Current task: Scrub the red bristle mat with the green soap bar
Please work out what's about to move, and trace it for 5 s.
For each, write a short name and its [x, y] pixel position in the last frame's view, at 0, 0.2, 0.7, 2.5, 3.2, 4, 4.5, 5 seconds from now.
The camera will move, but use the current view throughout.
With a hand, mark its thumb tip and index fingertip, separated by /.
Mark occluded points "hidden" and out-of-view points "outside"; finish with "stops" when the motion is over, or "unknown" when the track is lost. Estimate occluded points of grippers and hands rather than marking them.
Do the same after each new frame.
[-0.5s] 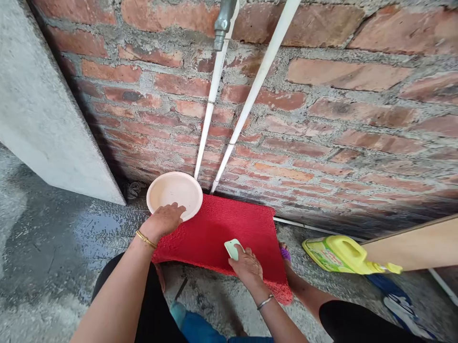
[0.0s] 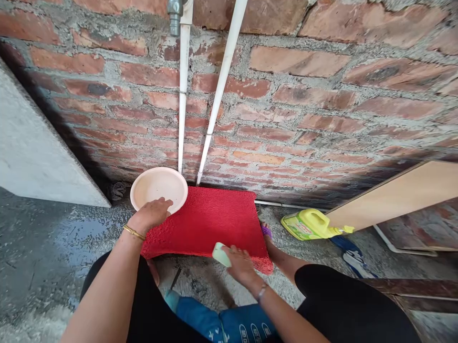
green soap bar: [223, 254] [247, 261] [236, 261] [253, 249] [194, 226] [210, 206] [218, 198] [205, 185]
left hand: [166, 212]/[172, 204] [168, 211]/[173, 203] [168, 212]/[173, 204] [164, 211]/[171, 204] [165, 210]/[171, 203] [174, 212]/[179, 207] [176, 210]/[181, 207] [178, 209]/[182, 208]
right hand: [232, 268]/[221, 249] [258, 269]/[245, 253] [246, 268]/[231, 253] [258, 258]/[250, 244] [202, 236]/[193, 225] [214, 216]/[211, 205] [220, 204]/[217, 197] [206, 190]/[206, 187]

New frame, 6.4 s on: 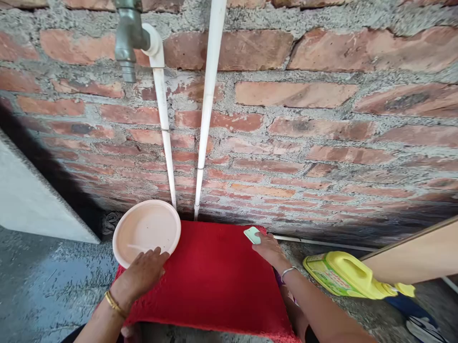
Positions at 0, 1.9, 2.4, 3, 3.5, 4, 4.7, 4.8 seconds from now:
green soap bar: [253, 235] [259, 243] [241, 244] [280, 282] [280, 282] [281, 292] [255, 265] [235, 252]
left hand: [158, 267]/[168, 259] [160, 265]/[169, 255] [162, 263]/[170, 252] [146, 237]/[147, 236] [197, 220]/[199, 220] [173, 231]/[172, 236] [197, 264]/[199, 249] [185, 266]/[187, 249]
right hand: [256, 245]/[255, 235] [256, 255]/[254, 244] [248, 259]/[242, 245] [287, 302]/[277, 284] [290, 304]/[275, 281] [299, 319]/[276, 292] [265, 283]/[254, 266] [243, 268]/[238, 256]

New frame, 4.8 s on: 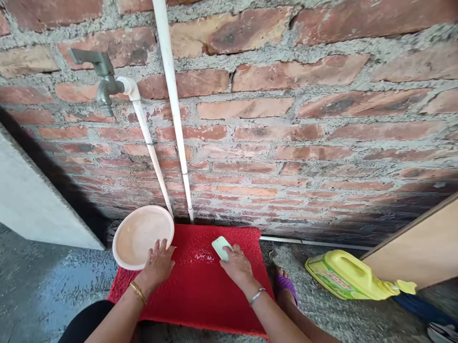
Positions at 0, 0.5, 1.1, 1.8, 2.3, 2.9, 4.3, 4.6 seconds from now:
green soap bar: [223, 249] [236, 244] [236, 247] [242, 253] [210, 259] [172, 267] [224, 281] [227, 296]
left hand: [172, 259]/[176, 246] [156, 262]/[165, 251] [154, 263]/[162, 254] [156, 268]/[164, 259] [155, 267]/[162, 259] [148, 263]/[155, 255] stops
right hand: [229, 263]/[226, 253] [234, 252]/[235, 245] [230, 256]/[234, 248] [242, 263]/[244, 254] unknown

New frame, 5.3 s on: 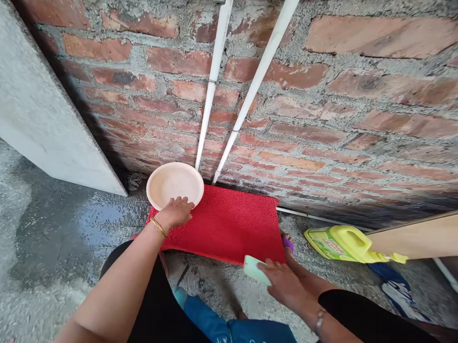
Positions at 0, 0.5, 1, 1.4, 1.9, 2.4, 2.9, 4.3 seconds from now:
green soap bar: [257, 270] [217, 261] [295, 268] [220, 245] [301, 252] [180, 229] [281, 237] hidden
right hand: [274, 286]/[254, 266] [233, 280]/[220, 259] [304, 279]/[291, 268] [231, 259]/[222, 243] [315, 262]/[302, 251] [190, 235]/[184, 225] [292, 249]/[283, 237] unknown

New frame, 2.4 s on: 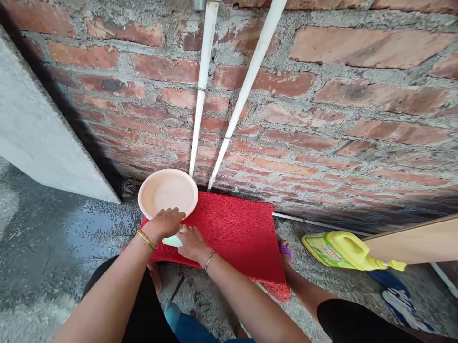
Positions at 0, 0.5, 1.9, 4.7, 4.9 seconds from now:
green soap bar: [172, 240] [278, 247] hidden [284, 237] [267, 229]
left hand: [181, 225]/[183, 220] [181, 226]/[185, 219] [179, 226]/[183, 221] [181, 231]/[186, 222] [172, 231]/[178, 222]
right hand: [183, 246]/[177, 235] [288, 259]/[279, 246] unknown

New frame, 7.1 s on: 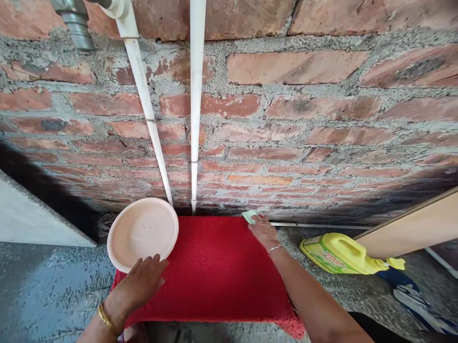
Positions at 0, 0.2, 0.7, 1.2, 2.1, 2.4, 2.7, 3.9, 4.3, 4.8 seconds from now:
green soap bar: [250, 217] [259, 226] [196, 230] [247, 236] [207, 235] [197, 235] [226, 227] [292, 261] [186, 265] [257, 267]
right hand: [251, 223]/[252, 219] [255, 230]/[259, 226] [199, 241]/[197, 232] [245, 245]/[246, 238] unknown

